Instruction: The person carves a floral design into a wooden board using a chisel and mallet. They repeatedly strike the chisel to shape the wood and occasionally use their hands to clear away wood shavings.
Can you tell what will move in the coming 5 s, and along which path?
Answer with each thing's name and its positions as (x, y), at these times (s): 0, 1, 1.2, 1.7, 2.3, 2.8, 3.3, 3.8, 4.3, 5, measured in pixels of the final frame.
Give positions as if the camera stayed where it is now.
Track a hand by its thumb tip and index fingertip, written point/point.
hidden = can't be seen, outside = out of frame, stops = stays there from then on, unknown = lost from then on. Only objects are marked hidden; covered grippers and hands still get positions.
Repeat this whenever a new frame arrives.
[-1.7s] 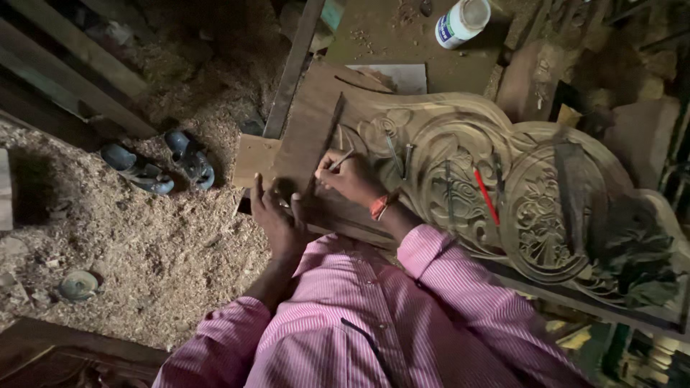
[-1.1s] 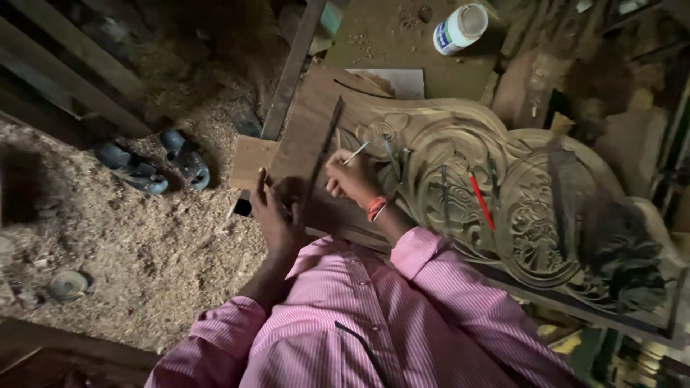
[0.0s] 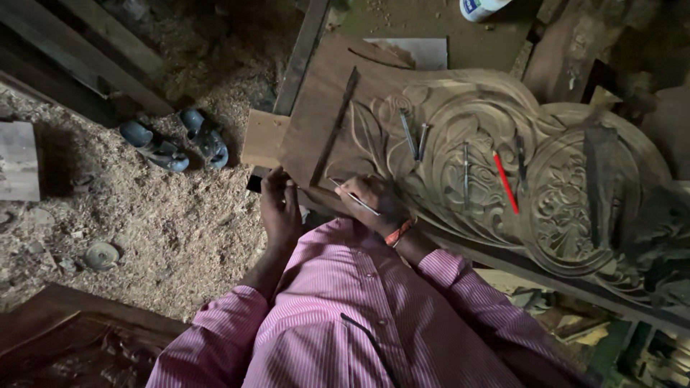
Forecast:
thin silver carving chisel: (356, 198) (416, 195) (466, 181) (480, 193) (575, 182) hidden hidden hidden hidden hidden
red pencil: (506, 181) (506, 181) (506, 181) (506, 181) (506, 181) (506, 181) (546, 157) hidden hidden (516, 154)
flat dark steel chisel: (521, 162) (521, 162) (521, 162) (521, 162) (521, 162) (521, 162) (567, 162) (491, 141) (475, 98) (460, 108)
slim steel gouge: (467, 176) (467, 176) (467, 176) (467, 176) (467, 176) (467, 176) (510, 172) (481, 180) (450, 189) (452, 182)
blue-grey steel chisel: (409, 134) (409, 134) (409, 134) (409, 134) (409, 134) (409, 134) (409, 134) (418, 122) hidden hidden
left hand: (290, 183)/(282, 170) (298, 186)/(280, 168) (318, 192)/(306, 166) (391, 202)/(389, 179) (468, 219)/(472, 199) (512, 212)/(518, 187) (497, 210)/(504, 190) (431, 163)/(428, 127) (433, 188)/(435, 165) (459, 102)/(459, 96)
right hand: (338, 193)/(347, 190) (401, 187)/(400, 185) (446, 167)/(449, 166) (473, 195)/(466, 194) (569, 193)/(575, 184) (549, 168)/(553, 166) (567, 173)/(564, 170) (492, 143)/(484, 132) (469, 96)/(465, 86) (458, 113)/(459, 109)

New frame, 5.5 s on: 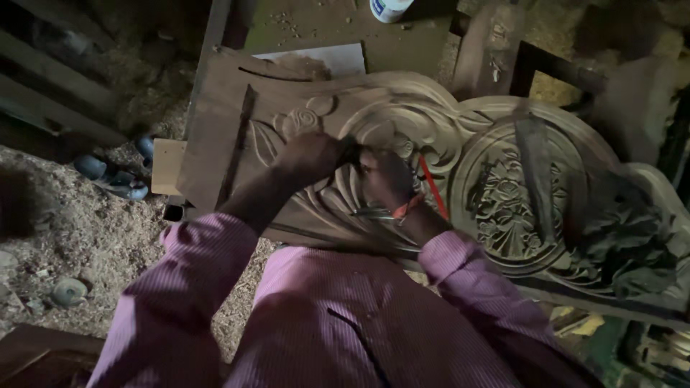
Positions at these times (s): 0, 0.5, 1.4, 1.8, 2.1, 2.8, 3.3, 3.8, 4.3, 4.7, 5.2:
flat dark steel chisel: (357, 153) (352, 165) (354, 181) (354, 171) (353, 162) (362, 107) (360, 125) (360, 138) (354, 140) stops
left hand: (349, 155)/(349, 148) (346, 168)/(344, 167) (338, 189)/(331, 183) (336, 178)/(339, 167) (341, 174)/(340, 158) (331, 128)/(338, 119) (324, 154)/(333, 150) (320, 163)/(331, 154) (321, 167)/(320, 161) (312, 173)/(317, 163) (312, 168)/(313, 160)
right hand: (364, 157)/(358, 147) (365, 177)/(360, 169) (363, 195)/(357, 186) (361, 184)/(352, 171) (366, 171)/(352, 161) (349, 121)/(360, 122) (347, 141)/(351, 130) (345, 151)/(342, 142) (340, 160)/(336, 149) (341, 156)/(340, 150) (336, 155)/(337, 146)

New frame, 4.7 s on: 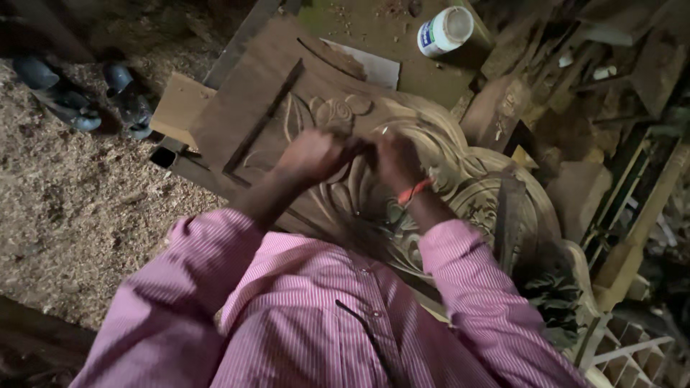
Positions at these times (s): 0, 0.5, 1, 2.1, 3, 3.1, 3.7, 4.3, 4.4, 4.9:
flat dark steel chisel: (367, 145) (365, 142) (358, 151) (357, 168) (352, 191) (399, 169) (369, 190) (354, 201) (350, 186) (361, 206)
left hand: (359, 149)/(361, 142) (357, 145)/(358, 139) (352, 163)/(354, 153) (353, 185)/(354, 174) (347, 215)/(344, 195) (353, 220)/(352, 202) (344, 201)/(335, 188) (354, 218)/(349, 194) (350, 216)/(345, 189) (355, 240)/(359, 214)
right hand: (371, 147)/(371, 141) (367, 144)/(370, 137) (362, 155)/(365, 148) (362, 169)/(360, 164) (358, 188)/(361, 183) (377, 176)/(377, 171) (366, 194)/(362, 186) (358, 196)/(360, 193) (359, 185)/(364, 180) (364, 211)/(368, 208)

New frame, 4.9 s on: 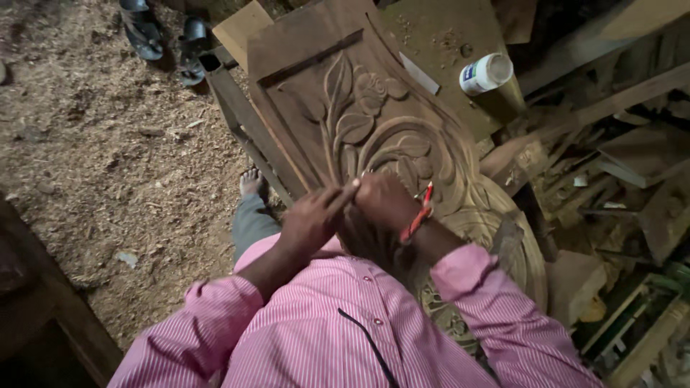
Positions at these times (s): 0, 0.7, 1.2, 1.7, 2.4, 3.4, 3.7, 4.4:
flat dark steel chisel: (358, 184) (348, 174) (344, 141) (335, 139) (318, 167) (353, 132) (347, 124) (412, 166)
left hand: (339, 211)/(355, 182) (339, 197)/(344, 161) (287, 173)/(295, 161) (276, 182)/(284, 163) (266, 181)/(284, 155) (272, 168)/(284, 155) (271, 170)/(286, 153) (290, 163)/(305, 139)
right hand: (358, 196)/(363, 194) (345, 192)/(349, 185) (336, 139)/(339, 135) (322, 145)/(322, 143) (302, 180)/(306, 179) (333, 121)/(338, 120) (328, 118)/(333, 117) (405, 154)/(402, 154)

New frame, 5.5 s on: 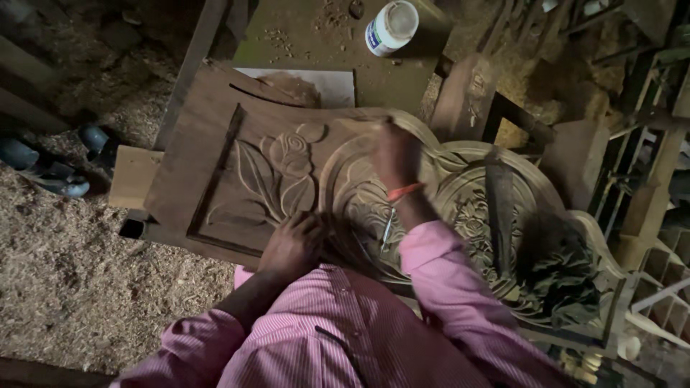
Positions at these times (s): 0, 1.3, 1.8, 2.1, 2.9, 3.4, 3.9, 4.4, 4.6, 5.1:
flat dark steel chisel: (388, 128) (403, 118) (387, 118) (331, 135) (334, 136) (320, 153) (340, 128) (366, 147) (334, 172) (336, 190)
left hand: (319, 244)/(323, 232) (321, 246)/(327, 233) (320, 248)/(327, 235) (321, 248)/(326, 238) (303, 272)/(311, 246) (292, 272)/(288, 251) (289, 282)/(290, 254) (292, 271)/(297, 246) stops
right hand: (377, 137)/(379, 121) (394, 122)/(394, 118) (381, 120)/(383, 123) (343, 140)/(341, 138) (339, 140)/(343, 141) (323, 158)/(329, 159) (333, 137)/(336, 137) (357, 159)/(361, 157) (341, 170)/(341, 159) (328, 192)/(332, 187)

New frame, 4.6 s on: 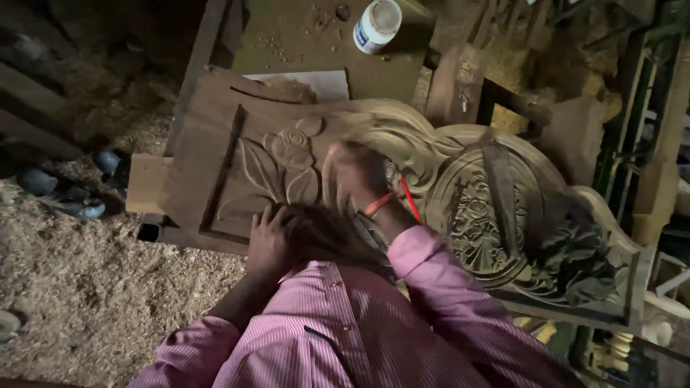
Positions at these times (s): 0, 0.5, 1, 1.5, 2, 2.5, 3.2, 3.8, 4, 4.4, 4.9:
flat dark steel chisel: (341, 152) (343, 168) (341, 164) (362, 145) (357, 133) (345, 144) (330, 206) (337, 171) (328, 201) (323, 195) (326, 189)
left hand: (305, 244)/(306, 220) (304, 241)/(307, 220) (304, 237)/(305, 224) (303, 238)/(304, 224) (303, 239)/(305, 225) (302, 245)/(304, 228) (301, 246)/(302, 226) (301, 252)/(305, 234) (300, 254)/(305, 233) (306, 259)/(306, 234) (310, 262)/(307, 239)
right hand: (347, 149)/(347, 139) (336, 170)/(340, 166) (342, 171)/(335, 168) (361, 152)/(363, 141) (349, 143)/(361, 139) (343, 153)/(340, 149) (338, 210)/(328, 203) (336, 187)/(329, 177) (326, 204)/(323, 196) (322, 192)/(325, 186) (322, 197)/(324, 196)

